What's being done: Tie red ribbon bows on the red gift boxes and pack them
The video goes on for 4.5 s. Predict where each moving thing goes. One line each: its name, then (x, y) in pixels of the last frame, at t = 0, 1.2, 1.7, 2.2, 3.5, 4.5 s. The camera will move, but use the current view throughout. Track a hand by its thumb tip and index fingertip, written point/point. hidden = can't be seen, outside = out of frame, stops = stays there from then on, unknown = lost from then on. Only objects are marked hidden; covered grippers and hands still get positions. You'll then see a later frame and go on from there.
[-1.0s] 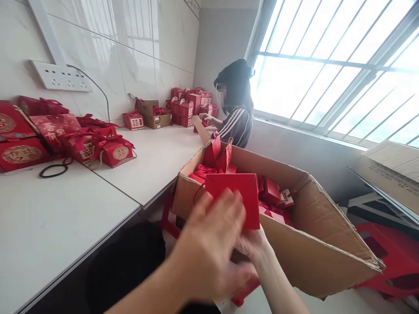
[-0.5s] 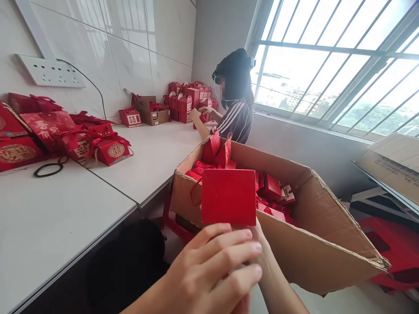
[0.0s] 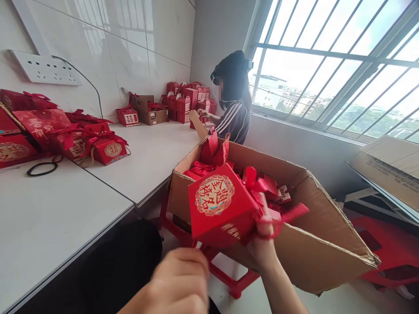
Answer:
red gift box with gold medallion: (221, 206) (231, 215) (283, 197) (296, 180) hidden hidden
right hand: (250, 208)/(240, 193) (229, 238)/(253, 198) (285, 188)/(276, 190) (295, 184)/(309, 170) (162, 171)/(163, 164) outside

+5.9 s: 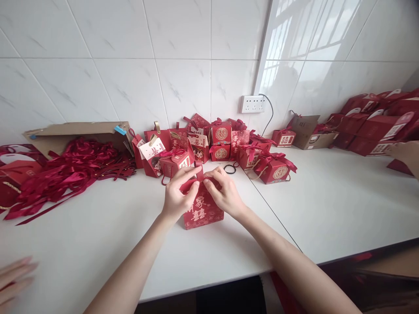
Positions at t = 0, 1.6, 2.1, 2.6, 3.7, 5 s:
red floral tapered gift box with strap: (202, 205) (246, 186) hidden hidden hidden hidden
left hand: (197, 181)/(202, 168) (225, 167)/(228, 170) unknown
right hand: (206, 179)/(203, 181) (257, 197)/(250, 190) unknown

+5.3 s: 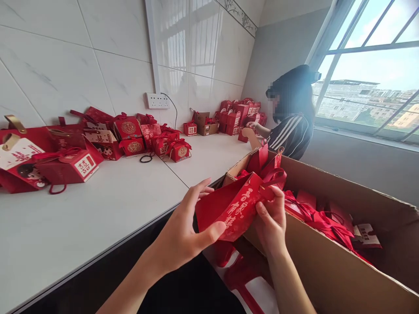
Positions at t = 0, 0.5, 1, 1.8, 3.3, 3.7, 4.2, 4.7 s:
red floral tapered gift box with strap: (230, 209) (231, 229) hidden hidden hidden hidden hidden hidden
red gift box with double-happiness label and cord handles: (71, 167) (71, 167) hidden hidden (78, 171) (119, 184) stops
red satin ribbon: (62, 154) (62, 154) hidden hidden (59, 158) (108, 165) (111, 164) (103, 167)
left hand: (219, 217)/(209, 181) (213, 197)/(218, 188) (261, 257)/(271, 211) (254, 202)/(259, 191) (87, 171)/(44, 160) (102, 184)/(103, 169) (100, 175)/(108, 167) (94, 170)/(98, 171)

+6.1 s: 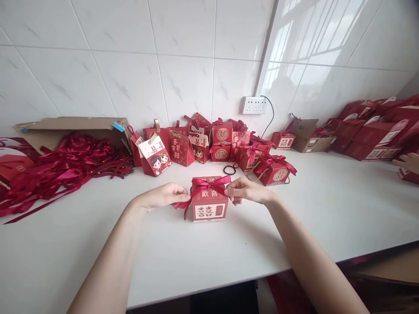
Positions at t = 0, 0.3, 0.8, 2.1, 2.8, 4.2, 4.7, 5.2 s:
red satin ribbon: (209, 185) (209, 185) (206, 150) (205, 181) (205, 188) (208, 184) (213, 178) (212, 178)
left hand: (192, 197)/(183, 204) (138, 158)/(143, 164) (177, 96)/(186, 108) (205, 184)/(207, 186) (202, 181)/(202, 186) (208, 183)/(206, 187) (203, 186)/(198, 188) (196, 167)/(193, 166)
right hand: (225, 191)/(235, 200) (264, 151)/(271, 165) (245, 110)/(226, 136) (210, 186)/(211, 187) (213, 187)/(212, 188) (209, 186)/(211, 188) (240, 159)/(240, 171) (244, 146)/(237, 145)

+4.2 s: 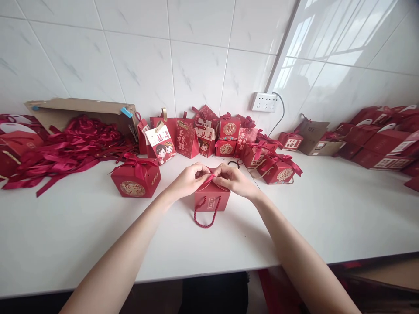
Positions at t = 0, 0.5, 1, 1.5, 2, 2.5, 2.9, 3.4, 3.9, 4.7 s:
red satin ribbon: (211, 175) (218, 170) (217, 170) (225, 137) (226, 139) (221, 107) (216, 114) (208, 121) (214, 127) (211, 124)
left hand: (212, 175)/(210, 178) (207, 177)/(201, 179) (201, 157)/(199, 157) unknown
right hand: (213, 177)/(215, 180) (247, 154)/(245, 165) (253, 140)/(245, 138) (225, 119)/(227, 129) (237, 104)/(233, 116) (221, 115)/(227, 124) (211, 117)/(222, 116) (217, 124)/(210, 132) (219, 126)/(216, 117) (219, 122)/(214, 110)

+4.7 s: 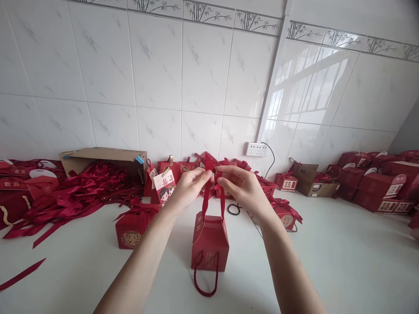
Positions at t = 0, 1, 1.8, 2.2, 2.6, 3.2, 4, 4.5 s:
red gift box with double-happiness label and cord handles: (210, 243) (211, 241) (210, 241) (208, 246) (209, 258) (209, 307) (210, 313) outside
red satin ribbon: (213, 178) (218, 201) (211, 225) (210, 230) (210, 240) (214, 284) stops
left hand: (213, 171)/(212, 182) (188, 196)/(187, 199) (170, 227)/(169, 225) (201, 230)/(194, 238) (191, 247)/(178, 256) (190, 280)/(169, 298) (184, 295)/outside (187, 292)/(169, 313)
right hand: (219, 180)/(215, 169) (258, 183)/(262, 178) (259, 232)/(264, 228) (220, 227)/(221, 243) (226, 250)/(237, 250) (238, 279)/outside (253, 285)/(262, 306) (248, 271)/(248, 275)

